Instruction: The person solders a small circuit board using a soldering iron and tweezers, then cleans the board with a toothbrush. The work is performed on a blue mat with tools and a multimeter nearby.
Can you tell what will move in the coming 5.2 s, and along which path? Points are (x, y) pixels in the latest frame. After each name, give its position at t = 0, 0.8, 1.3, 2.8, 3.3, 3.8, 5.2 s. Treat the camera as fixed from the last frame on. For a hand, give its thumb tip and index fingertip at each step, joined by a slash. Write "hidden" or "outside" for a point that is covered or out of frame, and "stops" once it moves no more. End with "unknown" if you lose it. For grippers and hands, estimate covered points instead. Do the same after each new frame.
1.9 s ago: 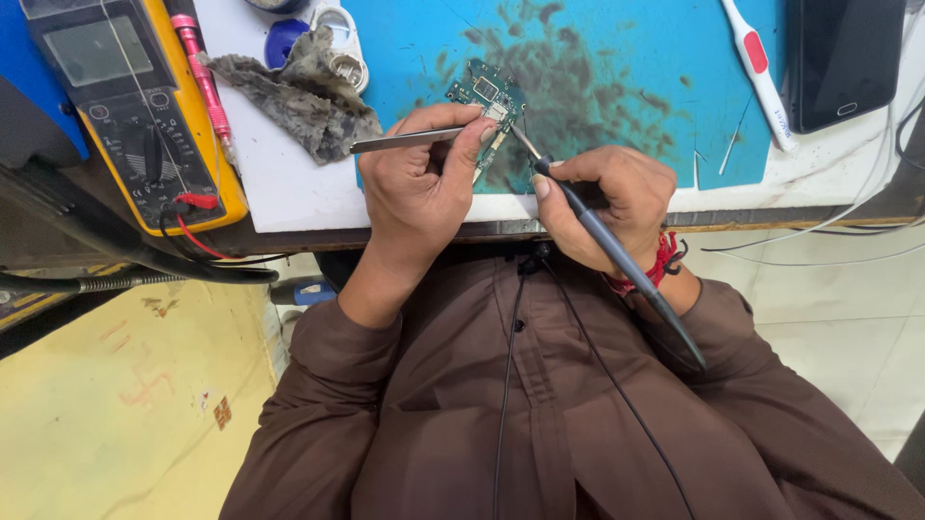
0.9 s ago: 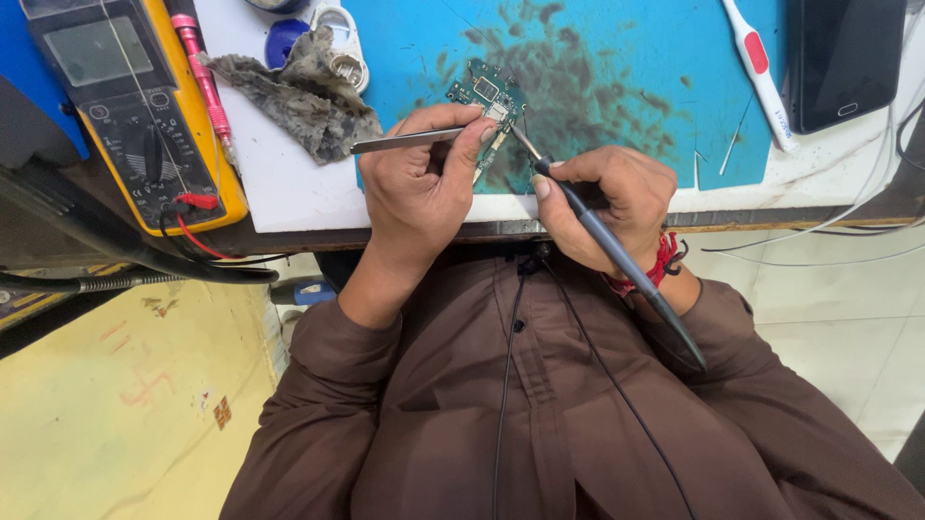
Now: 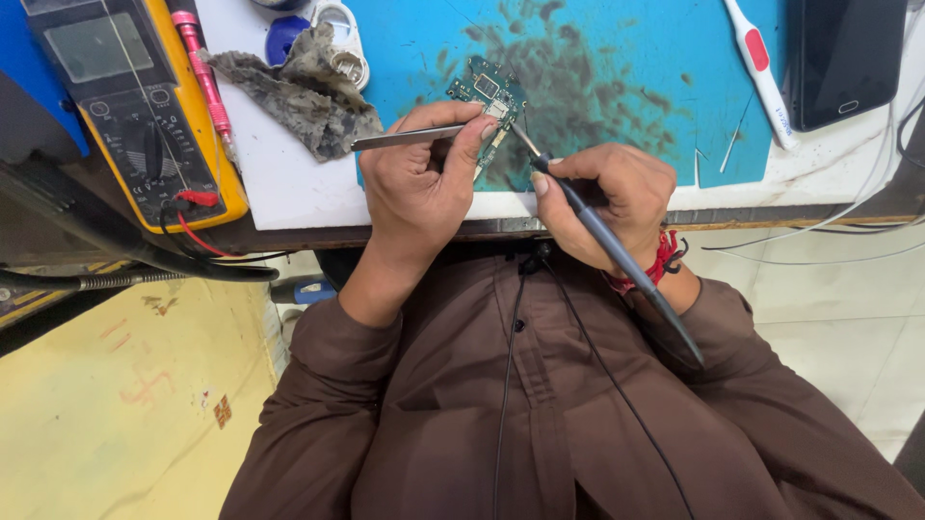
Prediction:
grey soldering iron: (598, 231) (618, 221) (615, 225) (611, 223) stops

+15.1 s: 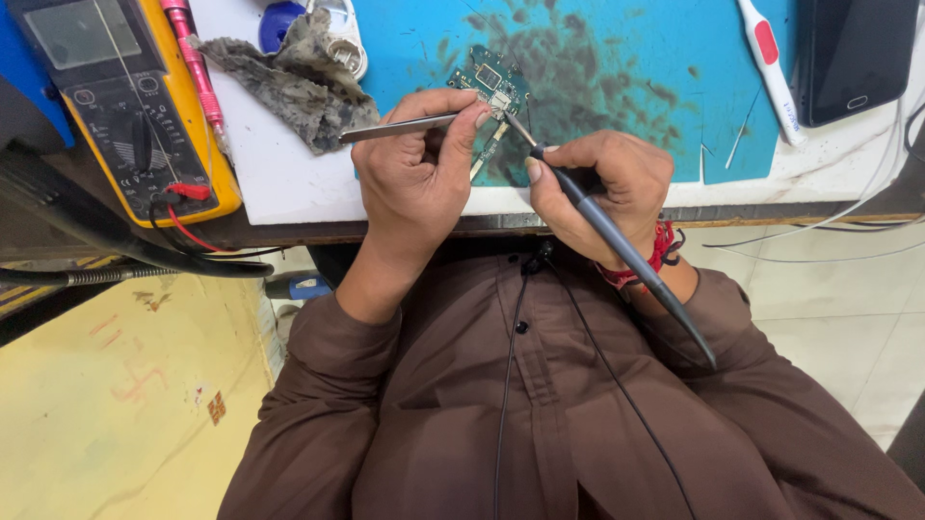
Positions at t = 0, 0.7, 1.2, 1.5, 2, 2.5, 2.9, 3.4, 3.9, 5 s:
grey soldering iron: (601, 224) (603, 221) (604, 220) (603, 222) (602, 223) (602, 223) (589, 198) (541, 199) (543, 184) (567, 160)
metal tweezers: (410, 126) (411, 125) (410, 124) (410, 125) (410, 125) (411, 125) (374, 132) (327, 131) (327, 138) (373, 135)
green circuit board: (497, 98) (497, 98) (497, 98) (497, 98) (497, 98) (497, 98) (497, 98) (500, 112) (508, 126) (508, 117)
left hand: (482, 108)/(473, 98) (482, 104)/(473, 93) (482, 104)/(473, 93) (481, 104)/(473, 93) (481, 107)/(473, 96) (482, 105)/(473, 94) (434, 113)/(420, 93) (353, 109)/(353, 93) (353, 116)/(353, 103) (431, 117)/(418, 101)
right hand: (536, 162)/(557, 159) (537, 159)/(560, 158) (536, 160)/(557, 156) (537, 161)/(557, 158) (535, 160)/(556, 157) (536, 162)/(555, 160) (539, 145)/(545, 104) (497, 165)/(488, 136) (492, 169)/(501, 99) (498, 151)/(554, 83)

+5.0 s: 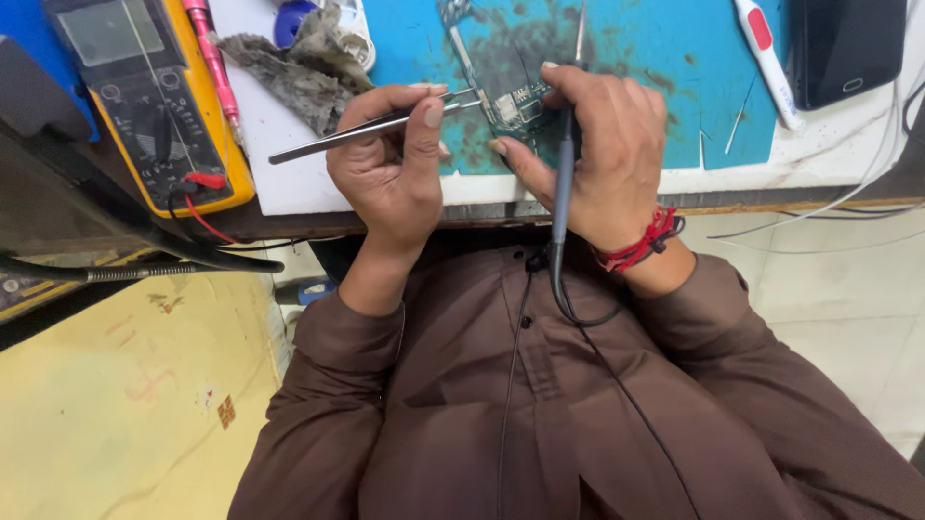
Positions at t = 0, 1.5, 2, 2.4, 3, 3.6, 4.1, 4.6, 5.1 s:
grey soldering iron: (567, 152) (615, 209) (615, 211) (619, 210) (603, 216) (615, 214) (611, 215) stops
metal tweezers: (376, 127) (428, 118) stops
left hand: (433, 109)/(420, 93) (492, 97)/(482, 93) stops
right hand: (499, 144)/(554, 75) (546, 152)/(574, 147) (547, 151)/(572, 149) (548, 152)/(574, 150) (544, 155)/(568, 151) stops

